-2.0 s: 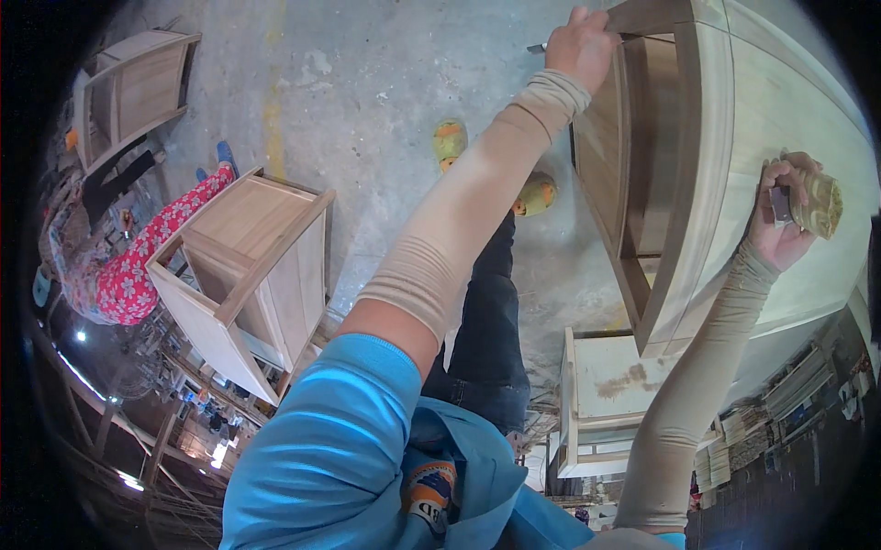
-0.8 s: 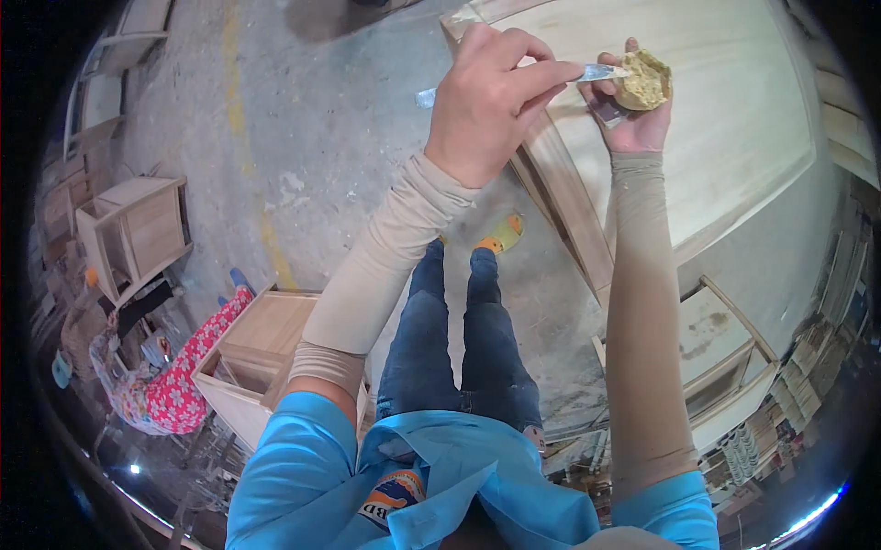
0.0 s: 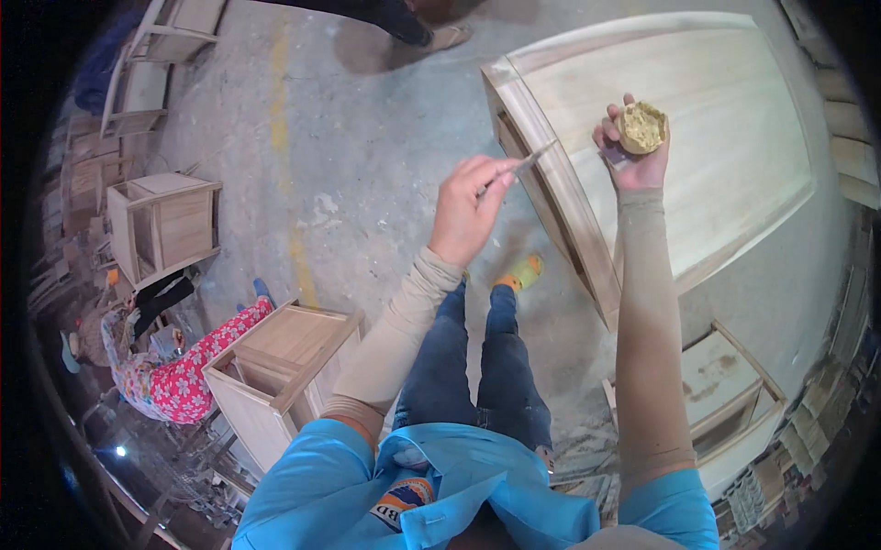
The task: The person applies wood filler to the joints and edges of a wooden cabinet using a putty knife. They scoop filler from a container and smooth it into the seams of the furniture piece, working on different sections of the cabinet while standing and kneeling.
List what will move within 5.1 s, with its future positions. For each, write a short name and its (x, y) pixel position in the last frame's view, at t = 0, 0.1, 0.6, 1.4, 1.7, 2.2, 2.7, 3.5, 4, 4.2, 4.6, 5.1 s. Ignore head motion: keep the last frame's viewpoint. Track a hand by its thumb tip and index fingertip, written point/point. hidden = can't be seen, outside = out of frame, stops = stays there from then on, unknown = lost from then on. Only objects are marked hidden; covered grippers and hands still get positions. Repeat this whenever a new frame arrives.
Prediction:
narrow metal putty knife: (520, 165) (514, 171) (547, 216) (479, 200) (503, 222) (486, 204) (469, 150) (468, 142) (466, 143) (469, 143) (467, 144) (460, 143)
small tub of yellow wood filler with sandpaper piece: (640, 129) (633, 135) (626, 219) (588, 232) (581, 236) (634, 216) (687, 175) stops
left hand: (504, 176)/(513, 165) (506, 183)/(515, 172) (541, 219)/(546, 213) (571, 224)/(560, 218) (559, 236)/(550, 227) (478, 212)/(476, 215) (489, 141)/(492, 134) (505, 123)/(504, 126) (503, 124)/(504, 123) (506, 126)/(507, 124) (502, 124)/(508, 119) (499, 121)/(502, 119)
right hand: (660, 116)/(625, 96) (659, 125)/(622, 108) (654, 207)/(621, 189) (619, 214)/(580, 202) (616, 216)/(576, 205) (650, 195)/(617, 184) (691, 151)/(676, 143) (685, 150)/(677, 147) stops

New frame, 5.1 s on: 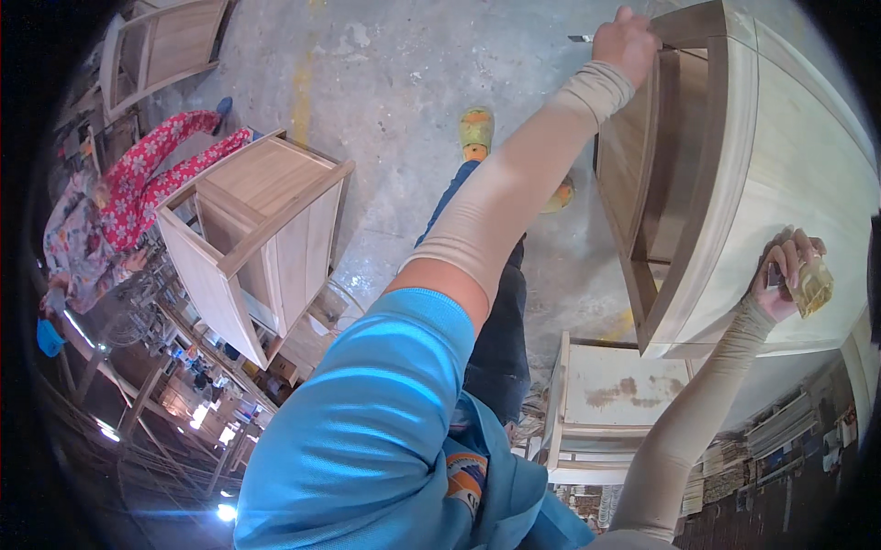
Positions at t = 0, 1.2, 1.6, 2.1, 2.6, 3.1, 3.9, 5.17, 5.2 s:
left hand: (651, 49)/(654, 49) (638, 46)/(642, 34) (636, 41)/(631, 35) (631, 39)/(629, 37) (631, 37)/(631, 37) (649, 43)/(649, 46) (653, 58)/(657, 60) stops

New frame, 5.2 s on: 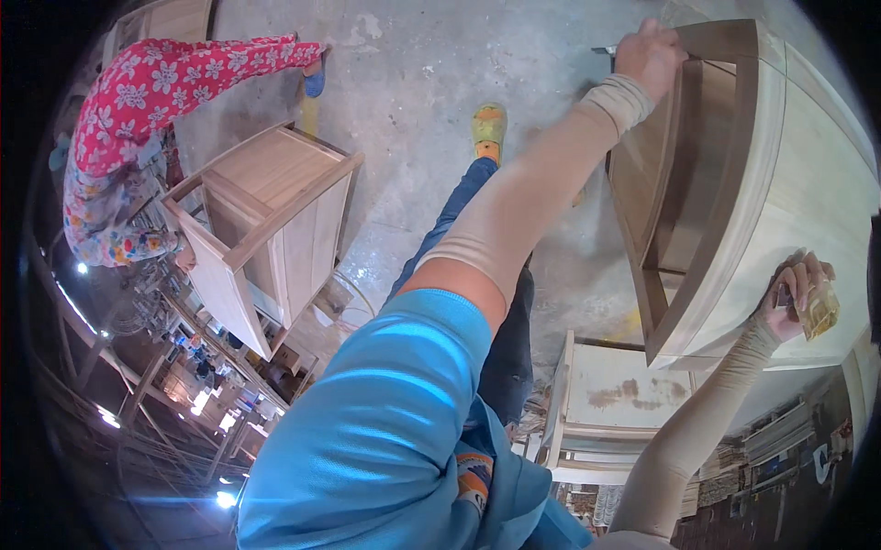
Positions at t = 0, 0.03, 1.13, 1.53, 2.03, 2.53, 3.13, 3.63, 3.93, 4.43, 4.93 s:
narrow metal putty knife: (610, 51) (610, 51) (590, 35) (601, 41) (608, 40) (617, 51) (603, 41) (626, 42) (629, 40) (674, 51) (676, 52)
left hand: (677, 62)/(681, 63) (676, 62)/(680, 63) (656, 60)/(656, 56) (665, 49)/(664, 44) (669, 44)/(673, 40) (684, 55)/(679, 49) (676, 51)/(673, 48) (660, 46)/(661, 45) (665, 49)/(665, 46) (672, 51)/(673, 50) (664, 43)/(665, 41)

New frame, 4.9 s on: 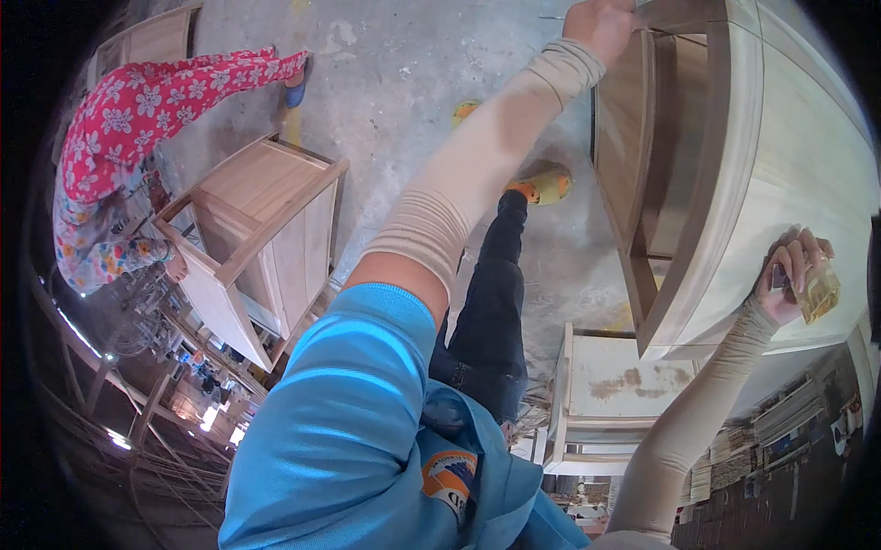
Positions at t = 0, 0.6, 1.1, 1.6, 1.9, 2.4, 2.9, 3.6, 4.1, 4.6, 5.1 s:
narrow metal putty knife: (644, 29) (642, 26) (642, 28) (569, 21) (575, 28) (605, 84) (630, 148) (548, 243) (519, 250) (581, 229) (594, 195)
small tub of yellow wood filler with sandpaper piece: (816, 291) (817, 289) (816, 293) (816, 292) (815, 293) (819, 290) (819, 289) (772, 334) (776, 328) (779, 318) (778, 320)
left hand: (630, 21)/(633, 20) (625, 17)/(626, 15) (618, 17)/(622, 16) (641, 27)/(644, 22) (645, 33)/(646, 33) (655, 28)/(652, 31) (617, 154)/(623, 151) (547, 248)/(557, 245) (526, 255)/(535, 251) (600, 248)/(609, 245) (630, 233)/(636, 233)
right hand: (830, 271)/(828, 260) (831, 269)/(826, 258) (830, 270)/(827, 259) (830, 273)/(827, 260) (830, 270)/(827, 260) (827, 263)/(826, 259) (827, 269)/(826, 263) (789, 330)/(789, 314) (790, 318)/(790, 308) stops

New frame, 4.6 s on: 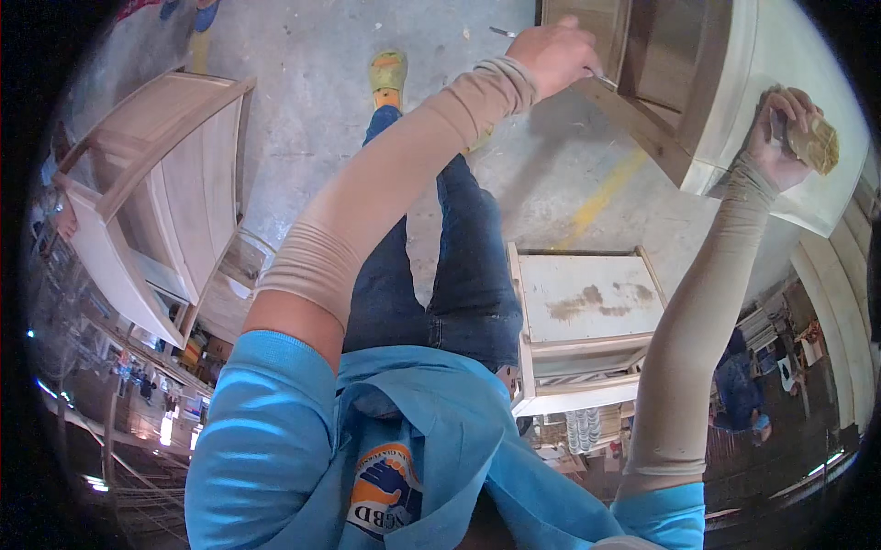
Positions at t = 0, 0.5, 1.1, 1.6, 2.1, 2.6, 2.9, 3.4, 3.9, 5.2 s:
narrow metal putty knife: (557, 55) (567, 27) (570, 42) (576, 41) (571, 31) (584, 26) (587, 19) hidden hidden (576, 35)
left hand: (585, 76)/(594, 76) (615, 70)/(620, 74) (613, 89)/(619, 89) (613, 90)/(612, 89) (611, 76)/(610, 74) (621, 75)/(621, 72) (626, 68)/(624, 66) (618, 67)/(617, 64) (612, 71)/(611, 65) (612, 83)/(610, 84)

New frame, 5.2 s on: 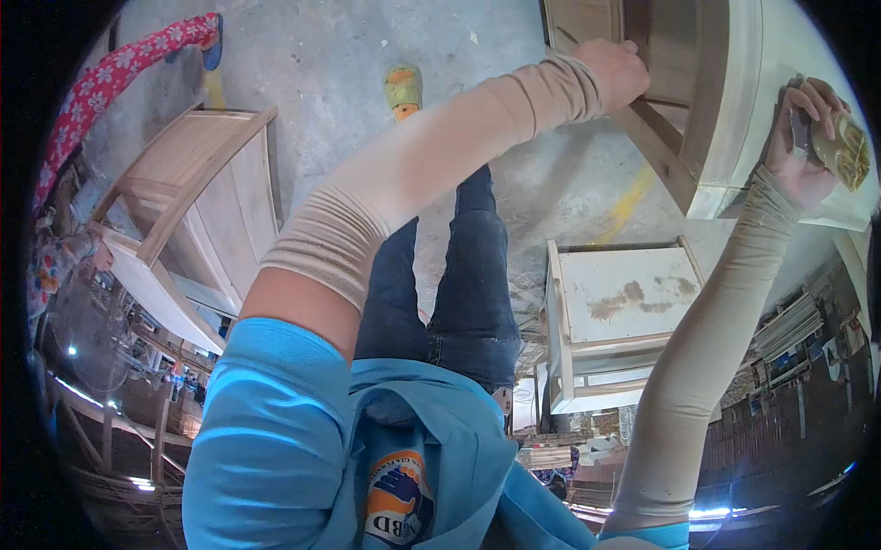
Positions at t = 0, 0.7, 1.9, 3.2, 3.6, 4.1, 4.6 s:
narrow metal putty knife: (570, 37) (554, 24) hidden (357, 15) outside outside outside
left hand: (617, 85)/(615, 87) (612, 75)/(616, 74) (620, 82)/(618, 82) (382, 7)/(391, 5) outside outside outside

